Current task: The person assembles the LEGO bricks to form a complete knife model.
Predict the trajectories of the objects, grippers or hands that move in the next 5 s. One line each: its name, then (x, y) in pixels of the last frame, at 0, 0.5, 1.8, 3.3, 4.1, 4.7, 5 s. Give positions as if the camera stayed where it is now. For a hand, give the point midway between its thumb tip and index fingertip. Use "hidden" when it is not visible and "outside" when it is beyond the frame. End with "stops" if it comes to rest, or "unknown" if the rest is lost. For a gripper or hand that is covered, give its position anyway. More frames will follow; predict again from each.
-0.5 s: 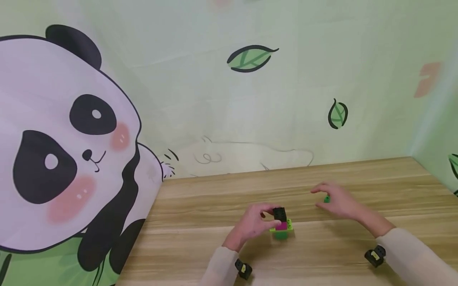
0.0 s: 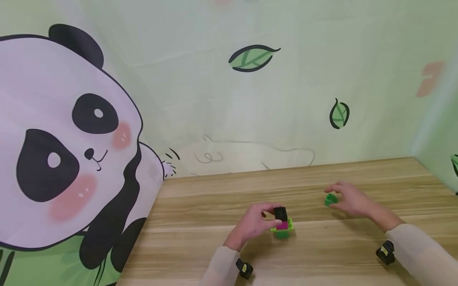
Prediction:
green sloped LEGO brick: (331, 200) (331, 201) (315, 204) (281, 207) stops
right hand: (317, 194) (315, 196) (303, 199) (273, 202) (273, 206) stops

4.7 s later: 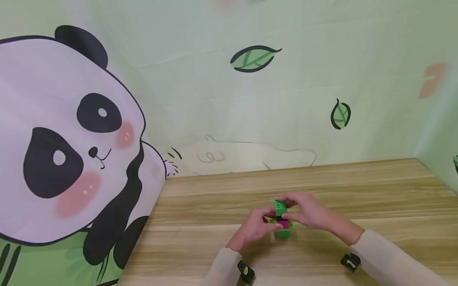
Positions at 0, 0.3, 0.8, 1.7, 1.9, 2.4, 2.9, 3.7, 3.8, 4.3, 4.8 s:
green sloped LEGO brick: (281, 207) (280, 207) (280, 208) (281, 208) (281, 208) (281, 208) (281, 208) (278, 193) (278, 193) (277, 196) (277, 199)
right hand: (272, 205) (272, 205) (272, 205) (272, 206) (272, 204) (275, 204) (281, 216) (279, 210) (279, 210) (280, 213) (279, 214)

